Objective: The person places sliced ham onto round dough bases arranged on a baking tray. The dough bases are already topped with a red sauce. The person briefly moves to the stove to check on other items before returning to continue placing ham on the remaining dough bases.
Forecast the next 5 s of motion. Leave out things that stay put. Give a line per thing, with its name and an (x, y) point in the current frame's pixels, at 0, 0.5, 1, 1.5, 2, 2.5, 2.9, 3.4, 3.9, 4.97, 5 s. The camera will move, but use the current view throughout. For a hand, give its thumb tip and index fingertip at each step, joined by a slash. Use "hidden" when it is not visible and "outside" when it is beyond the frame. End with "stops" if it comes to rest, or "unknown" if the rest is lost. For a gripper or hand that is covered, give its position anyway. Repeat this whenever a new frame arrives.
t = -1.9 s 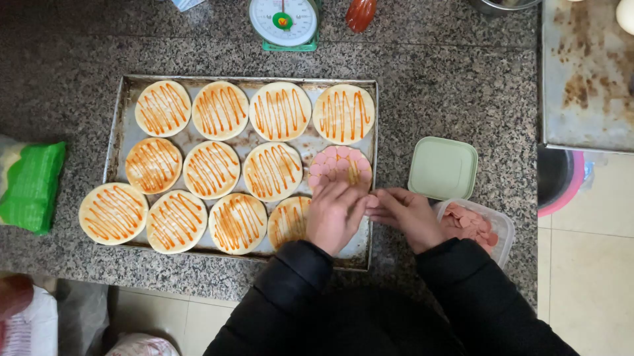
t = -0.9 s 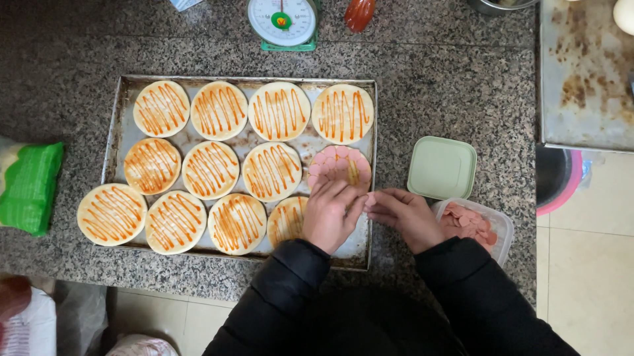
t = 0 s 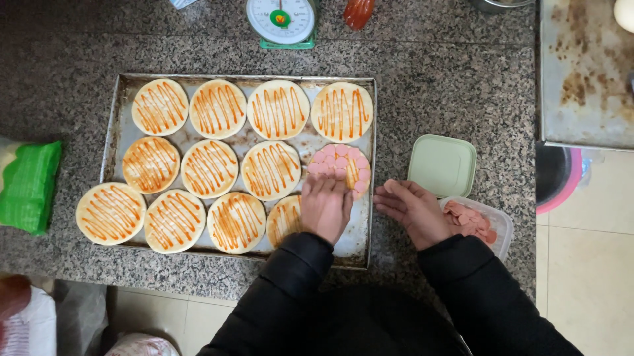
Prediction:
small stack of ham slices: (389, 186) (385, 186) (372, 194) hidden hidden hidden hidden hidden hidden hidden hidden
left hand: (352, 193)/(345, 190) (346, 183)/(339, 176) (369, 196)/(367, 189) (359, 163)/(356, 163) (352, 161)/(347, 156) (371, 188)/(362, 192) (395, 215)/(384, 218) (395, 222)/(383, 224) (397, 227)/(388, 228) (406, 230)/(402, 228) (409, 231)/(405, 227)
right hand: (389, 182)/(388, 190) (384, 183)/(382, 189) (372, 196)/(372, 194) (376, 189)/(371, 188) (381, 187)/(373, 185) (488, 185)/(477, 179) (461, 234)/(460, 225) (436, 246)/(446, 229) (465, 239)/(470, 233) (470, 227)/(462, 212) (473, 226)/(461, 211)

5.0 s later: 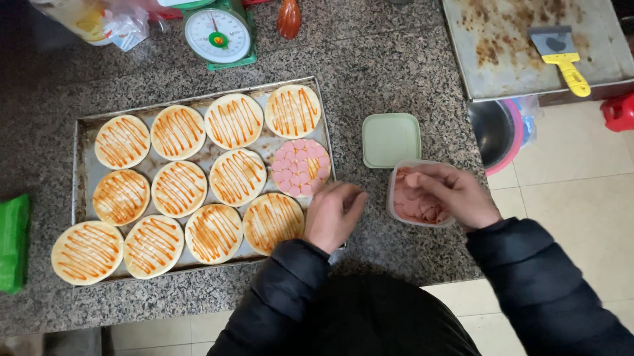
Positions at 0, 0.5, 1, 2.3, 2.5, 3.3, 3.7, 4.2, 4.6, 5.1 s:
small stack of ham slices: (412, 179) (348, 186) (346, 176) (345, 160) (343, 161) (340, 165) (349, 163) (346, 165) (336, 171) hidden
left hand: (366, 195)/(363, 193) (346, 191)/(345, 179) (290, 164)/(289, 163) (326, 159)/(322, 160) (338, 166)/(330, 162) (331, 166)/(325, 167) (304, 164)/(303, 162) (311, 162)/(304, 151) (335, 168)/(325, 177) (309, 172)/(308, 170)
right hand: (420, 177)/(408, 168) (353, 187)/(346, 182) (348, 173)/(345, 171) (345, 165)/(342, 162) (344, 161)/(344, 164) (344, 156)/(341, 167) (348, 158)/(347, 167) (342, 163)/(343, 170) (333, 175)/(335, 178) (337, 179)/(332, 179)

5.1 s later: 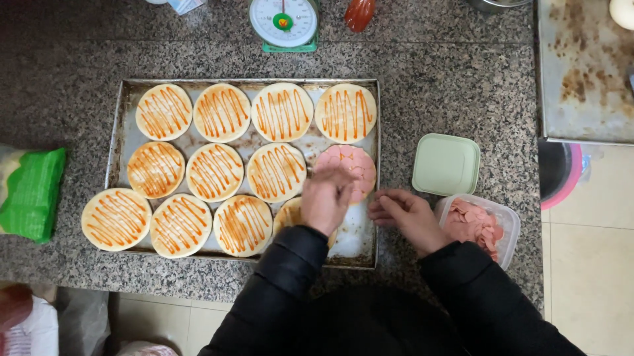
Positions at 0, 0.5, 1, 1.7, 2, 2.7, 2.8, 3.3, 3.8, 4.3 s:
handful of ham slices: hidden hidden hidden hidden hidden hidden hidden (487, 230) (448, 234) (371, 245)
left hand: (355, 186)/(354, 184) (354, 184)/(343, 176) (296, 197)/(291, 199) (347, 223)/(340, 220) (424, 259)/(412, 234) (457, 281)/(450, 261) (458, 282)/(451, 260) (461, 286)/(450, 269) (425, 270)/(424, 259) (361, 254)/(363, 246)
right hand: (382, 199)/(375, 196) (386, 198)/(378, 196) (394, 201)/(387, 197) (495, 217)/(487, 212) (514, 238)/(518, 224) (473, 253)/(480, 229) (476, 254)/(479, 237) (489, 231)/(480, 215) (450, 230)/(437, 218) (372, 226)/(363, 225)

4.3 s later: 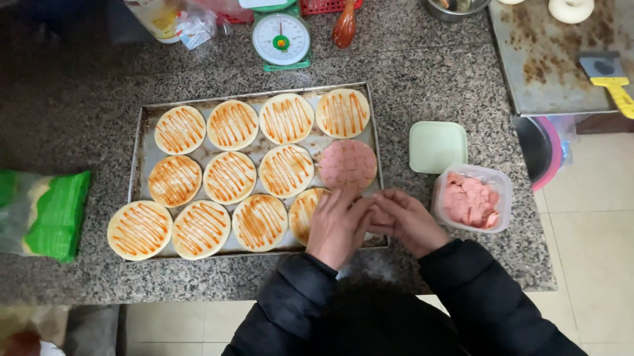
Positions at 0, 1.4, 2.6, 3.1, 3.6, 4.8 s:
handful of ham slices: (379, 211) (362, 213) (346, 213) (359, 218) (353, 215) (352, 223)
left hand: (372, 211)/(373, 203) (314, 197)/(309, 201) (343, 210)/(340, 204) (304, 198)/(301, 204) (320, 202)/(313, 200) (322, 218)/(320, 217)
right hand: (378, 198)/(370, 201) (363, 199)/(364, 206) (349, 210)/(345, 211) (351, 208)/(348, 211) (353, 210)/(350, 213) (352, 223)/(345, 215)

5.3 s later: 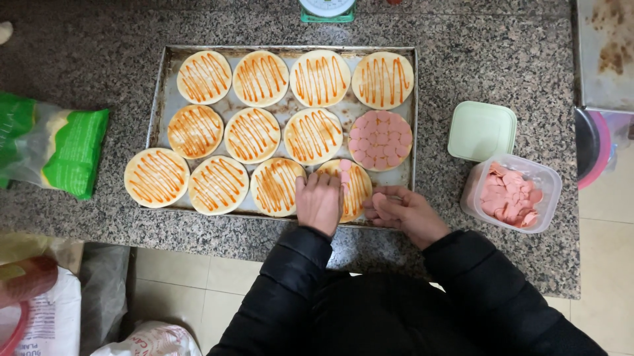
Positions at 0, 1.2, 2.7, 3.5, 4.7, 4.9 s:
handful of ham slices: (378, 203) (377, 209) (369, 214) stops
left hand: (344, 188)/(336, 186) (346, 202)/(343, 201) (368, 214)/(360, 210) (344, 218)/(336, 219) (338, 208)/(328, 211) (340, 223)/(343, 217)
right hand: (377, 201)/(372, 193) (374, 200)/(368, 201) (368, 214)/(363, 206) (375, 214)/(369, 201) stops

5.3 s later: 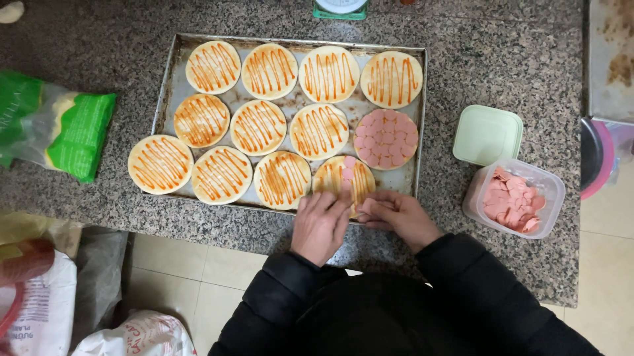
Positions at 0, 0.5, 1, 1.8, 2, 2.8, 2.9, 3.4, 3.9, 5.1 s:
handful of ham slices: (367, 207) (359, 204) (357, 195) (372, 190) (372, 191) (373, 189) (371, 189) (370, 195) (374, 194) (353, 194)
left hand: (349, 211)/(351, 203) (356, 199)/(350, 199) (355, 196)/(345, 203) (338, 160)/(331, 160) (338, 159)/(330, 159) (365, 183)/(360, 178) (364, 181)/(360, 176) (330, 170)/(326, 170) (326, 165)/(319, 163) (313, 178)/(309, 182)
right hand: (367, 206)/(364, 199) (361, 207)/(357, 199) (358, 196)/(356, 194) (371, 185)/(365, 187) (371, 186)/(366, 187) (369, 183)/(365, 179) (366, 183)/(365, 183) (364, 186)/(357, 187) (366, 186)/(358, 186) (359, 198)/(349, 181)

